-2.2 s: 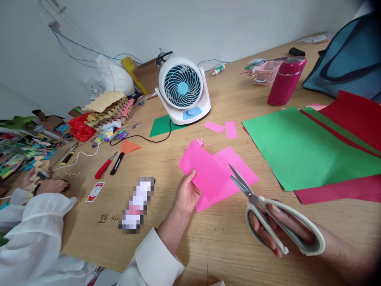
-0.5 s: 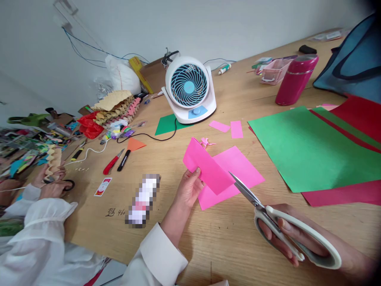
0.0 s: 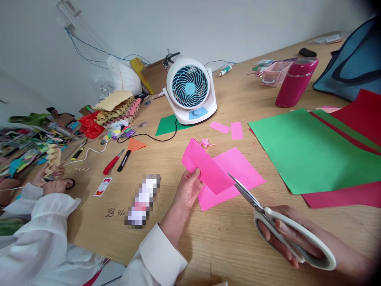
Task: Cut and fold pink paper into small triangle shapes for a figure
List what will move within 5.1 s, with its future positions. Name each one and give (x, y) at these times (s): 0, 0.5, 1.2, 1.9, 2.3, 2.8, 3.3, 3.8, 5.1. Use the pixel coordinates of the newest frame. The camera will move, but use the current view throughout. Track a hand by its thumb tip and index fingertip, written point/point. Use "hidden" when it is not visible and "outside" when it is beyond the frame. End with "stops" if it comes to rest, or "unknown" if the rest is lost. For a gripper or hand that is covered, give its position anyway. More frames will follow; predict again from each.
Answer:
white-handled scissors: (276, 226) (276, 221) (275, 220) (280, 183) (282, 169) (300, 164) (320, 168) (357, 149) (312, 164)
smaller pink paper piece: (208, 168) (213, 170) (219, 172) (215, 169) (216, 169) (223, 170) (282, 130) (300, 155) (288, 157)
left hand: (201, 169)/(200, 164) (206, 171)/(203, 168) (210, 174)/(209, 169) (206, 171)/(204, 166) (205, 170)/(203, 166) (209, 172)/(207, 167) (258, 146)/(258, 143) (278, 167)/(282, 164) (219, 177)/(209, 160)
right hand: (273, 223)/(266, 242) (270, 219)/(264, 238) (265, 217)/(262, 234) unknown

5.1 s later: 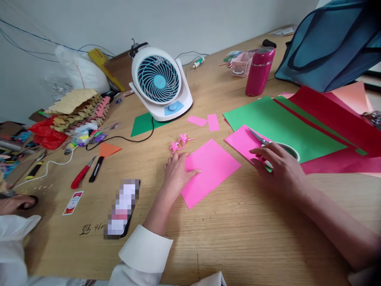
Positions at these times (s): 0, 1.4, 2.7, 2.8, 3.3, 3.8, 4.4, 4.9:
larger pink paper sheet: (207, 170) (217, 161) (257, 181) (245, 173) (226, 172) (222, 173) (234, 164) (236, 165)
left hand: (200, 170)/(189, 156) (197, 156)/(195, 156) (207, 171)/(202, 168) (206, 165)/(204, 158) (204, 163)/(202, 158) (201, 166)/(199, 161) (207, 166)/(207, 166) (198, 162)/(209, 160)
right hand: (256, 159)/(249, 154) (242, 166)/(237, 154) (258, 166)/(259, 170) (255, 163)/(253, 157) (252, 162)/(242, 159) (248, 180)/(233, 179) (247, 163)/(245, 162) (246, 164)/(245, 161)

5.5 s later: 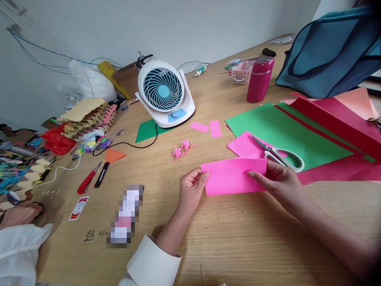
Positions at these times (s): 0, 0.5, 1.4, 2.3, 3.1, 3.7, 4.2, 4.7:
larger pink paper sheet: (235, 176) (233, 176) (236, 179) (235, 179) (235, 179) (234, 182) (235, 195) (238, 198)
left hand: (209, 173)/(212, 175) (209, 172)/(213, 176) (210, 175)/(212, 184) (210, 174)/(210, 185) (211, 176)/(212, 183) (209, 174)/(211, 174) (222, 184)/(227, 185) (226, 183)/(232, 189)
right hand: (248, 172)/(249, 172) (247, 172)/(250, 171) (257, 164)/(259, 172) (256, 166)/(254, 169) (256, 163)/(251, 163) (253, 166)/(250, 164) (244, 183)/(241, 178) (246, 176)/(243, 169)

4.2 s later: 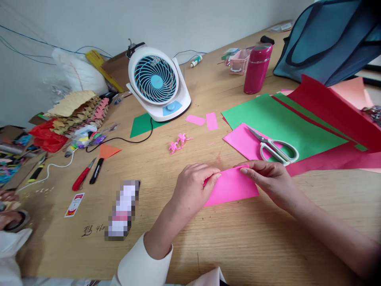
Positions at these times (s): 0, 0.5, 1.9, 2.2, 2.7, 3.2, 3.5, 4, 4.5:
larger pink paper sheet: (230, 186) (233, 189) (232, 189) (233, 193) (232, 190) (230, 198) stops
left hand: (218, 176)/(223, 177) (222, 175)/(227, 181) (223, 176)/(227, 181) (225, 178)/(229, 185) (222, 178)/(224, 185) (219, 181)/(221, 186) (220, 183)/(219, 182) (210, 185)/(209, 183) (202, 187)/(203, 183)
right hand: (239, 174)/(236, 169) (242, 167)/(238, 161) (240, 170)/(237, 170) (239, 172)/(239, 175) (240, 169)/(241, 173) (236, 177)/(233, 181) (233, 178)/(233, 179) stops

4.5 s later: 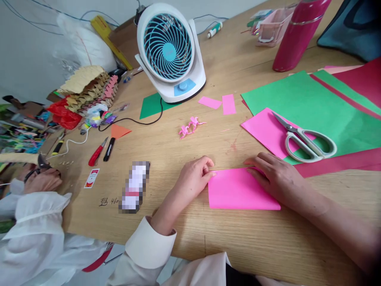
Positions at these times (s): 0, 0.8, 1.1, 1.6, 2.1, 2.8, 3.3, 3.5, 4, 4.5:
left hand: (213, 174)/(214, 170) (254, 224)/(241, 184) (245, 218)/(245, 184) (244, 217)/(244, 184) (243, 217)/(241, 183) (242, 216)/(241, 183) (242, 216)/(241, 184) (241, 216)/(242, 184) (242, 216)/(243, 183) (241, 215)/(239, 182)
right hand: (249, 169)/(246, 168) (251, 170)/(248, 171) (251, 170)/(246, 168) (252, 172)/(247, 168) (272, 177)/(266, 169) (270, 182)/(260, 167) (270, 187)/(260, 166) (270, 186)/(259, 165) (270, 185)/(258, 166) (271, 187)/(259, 170)

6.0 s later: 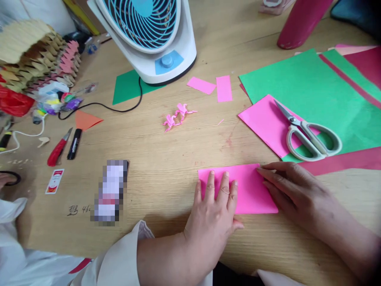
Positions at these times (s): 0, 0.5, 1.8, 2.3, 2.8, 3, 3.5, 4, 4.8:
left hand: (240, 222)/(235, 183) (244, 194)/(240, 181) (233, 188)/(245, 178) (256, 238)/(247, 184) (253, 244)/(243, 191) (255, 246)/(244, 192) (258, 246)/(241, 192) (263, 260)/(242, 194) (257, 265)/(237, 204)
right hand: (269, 186)/(257, 172) (269, 186)/(256, 173) (256, 180)/(242, 179) (256, 178)/(239, 176) (254, 179)/(241, 179) (253, 180)/(240, 178) (248, 185)/(241, 178) (248, 189)/(242, 187) (252, 188)/(240, 179)

